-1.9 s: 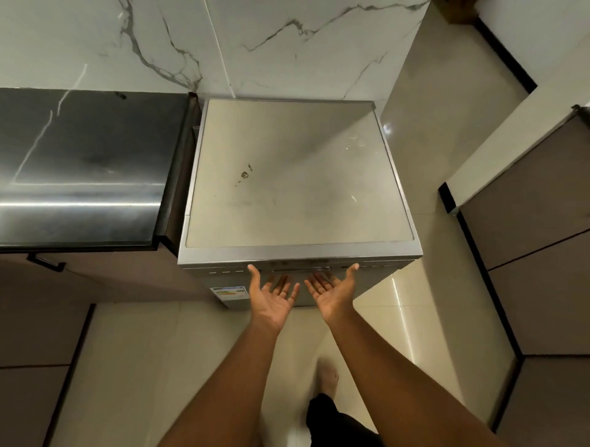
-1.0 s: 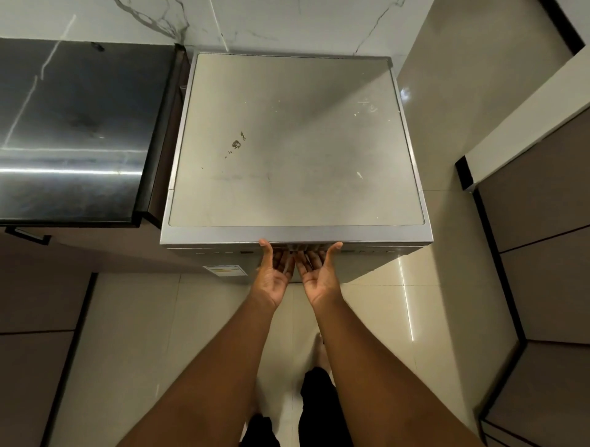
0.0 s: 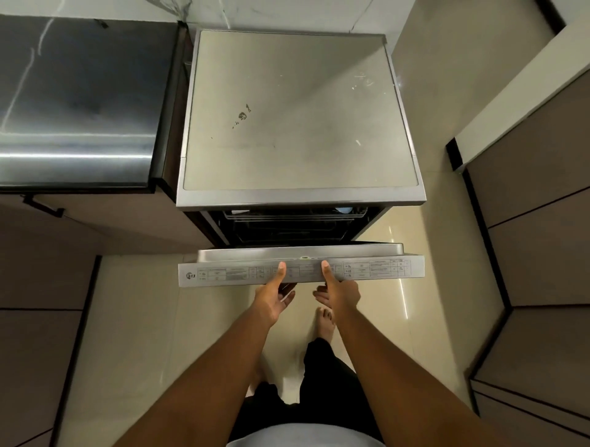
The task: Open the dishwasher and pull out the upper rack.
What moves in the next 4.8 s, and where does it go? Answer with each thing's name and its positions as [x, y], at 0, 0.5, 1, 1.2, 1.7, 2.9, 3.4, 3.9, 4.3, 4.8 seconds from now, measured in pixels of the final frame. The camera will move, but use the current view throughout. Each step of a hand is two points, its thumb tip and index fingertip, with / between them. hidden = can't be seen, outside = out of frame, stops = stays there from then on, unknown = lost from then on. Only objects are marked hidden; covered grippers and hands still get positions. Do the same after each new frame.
silver dishwasher door: [301, 264] [301, 266] [300, 288] [300, 298] [299, 317] [292, 309] [290, 315] [290, 326] stops
left hand: [288, 266]/[286, 274] [271, 294]/[260, 265] [266, 348]/[256, 306] [269, 372]/[258, 331] [277, 394]/[263, 365] [266, 421]/[263, 401] [275, 413]/[272, 400] [277, 341]/[274, 323] [255, 287]/[253, 268] [268, 240]/[264, 210]
right hand: [322, 264]/[326, 278] [319, 303]/[314, 265] [324, 334]/[313, 304] [328, 358]/[316, 329] [319, 389]/[315, 363] [303, 421]/[304, 392] [307, 404]/[303, 392] [305, 343]/[305, 332] [283, 280]/[286, 269] [295, 245]/[299, 212]

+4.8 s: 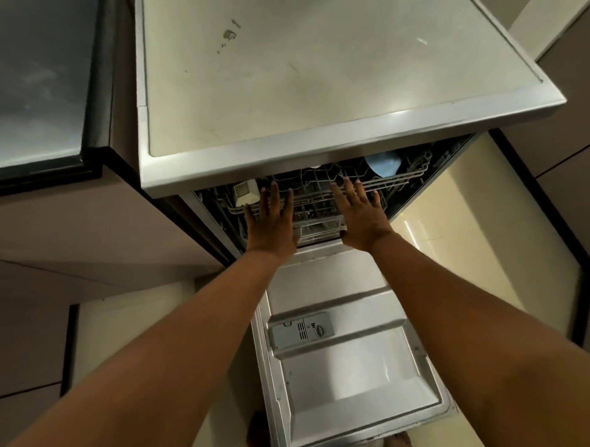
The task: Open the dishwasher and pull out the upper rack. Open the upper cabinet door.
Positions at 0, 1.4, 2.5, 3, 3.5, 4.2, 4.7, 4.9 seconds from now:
grey wire upper rack: [318, 184] [380, 246] [393, 309] [394, 320] [412, 335] hidden hidden hidden
left hand: [300, 232]/[287, 187] [336, 366]/[315, 313] outside/[339, 434] outside/[340, 440] outside/[344, 440] [295, 407]/[280, 340] unknown
right hand: [340, 231]/[337, 181] [380, 353]/[381, 295] outside/[411, 414] outside/[412, 420] outside/[412, 415] [420, 410]/[413, 326] unknown

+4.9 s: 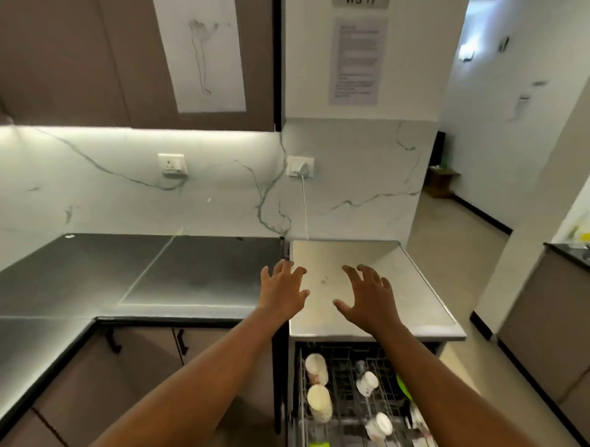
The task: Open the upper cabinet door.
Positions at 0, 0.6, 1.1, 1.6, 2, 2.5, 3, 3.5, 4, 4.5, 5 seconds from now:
brown cabinet door with drawing: [194, 65] [194, 65] [194, 65] [194, 65] [194, 65] [158, 16] [132, 19] [152, 10] outside outside outside
left hand: [309, 289]/[303, 267] [211, 199]/[200, 173] [109, 160]/[97, 142] [114, 172]/[108, 163] [135, 137]/[140, 144] [121, 119]/[146, 124] [96, 127]/[119, 128] [115, 140]/[129, 153] [200, 148]/[192, 121] [296, 167]/[280, 128] [324, 171]/[303, 126]
right hand: [333, 300]/[346, 266] [270, 215]/[280, 177] [171, 179]/[175, 148] [154, 171]/[158, 147] [154, 140]/[149, 114] [173, 140]/[158, 113] [152, 146]/[155, 122] [166, 143]/[168, 132] [203, 118]/[223, 89] [283, 121]/[298, 110] [311, 125]/[323, 112]

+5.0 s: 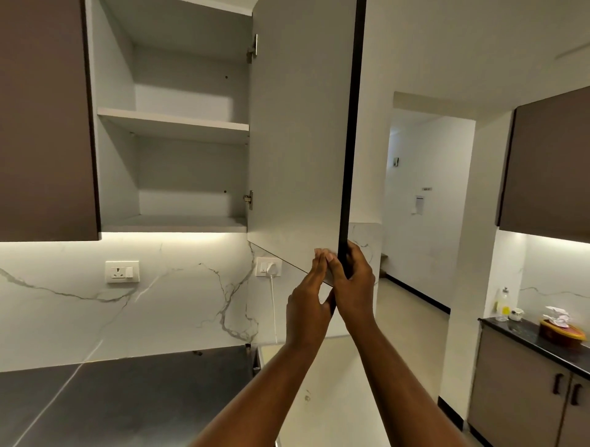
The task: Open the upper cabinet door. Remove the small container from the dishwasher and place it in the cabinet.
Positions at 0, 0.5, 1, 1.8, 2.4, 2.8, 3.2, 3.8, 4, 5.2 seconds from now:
brown cabinet door with drawing: [302, 134] [303, 135] [296, 228] stops
left hand: [341, 294]/[319, 253] [341, 293]/[322, 252] [321, 353]/[308, 302] outside outside outside outside outside outside outside
right hand: [330, 254]/[336, 241] [333, 253]/[337, 242] [317, 335]/[317, 327] outside outside outside outside outside outside outside

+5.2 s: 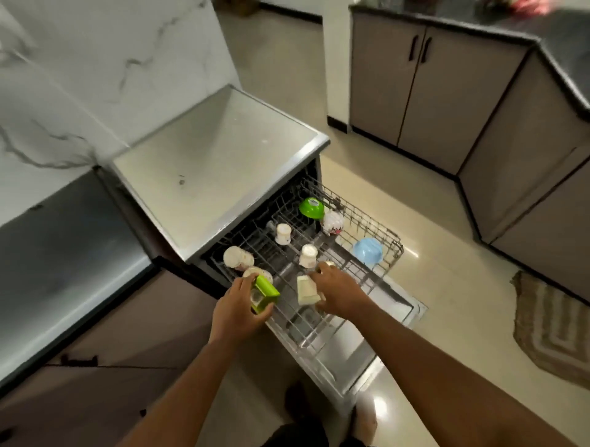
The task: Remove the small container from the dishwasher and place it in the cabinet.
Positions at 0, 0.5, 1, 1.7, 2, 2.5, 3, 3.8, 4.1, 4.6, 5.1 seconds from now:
small green square container: [265, 292] [24, 322] outside outside outside outside outside outside outside outside outside
small white square container: [308, 289] [116, 288] outside outside outside outside outside outside outside outside outside
left hand: [275, 307]/[256, 277] [27, 346]/outside outside outside outside outside outside outside outside outside outside
right hand: [319, 306]/[311, 276] [125, 314]/[111, 262] outside outside outside outside outside outside outside outside outside

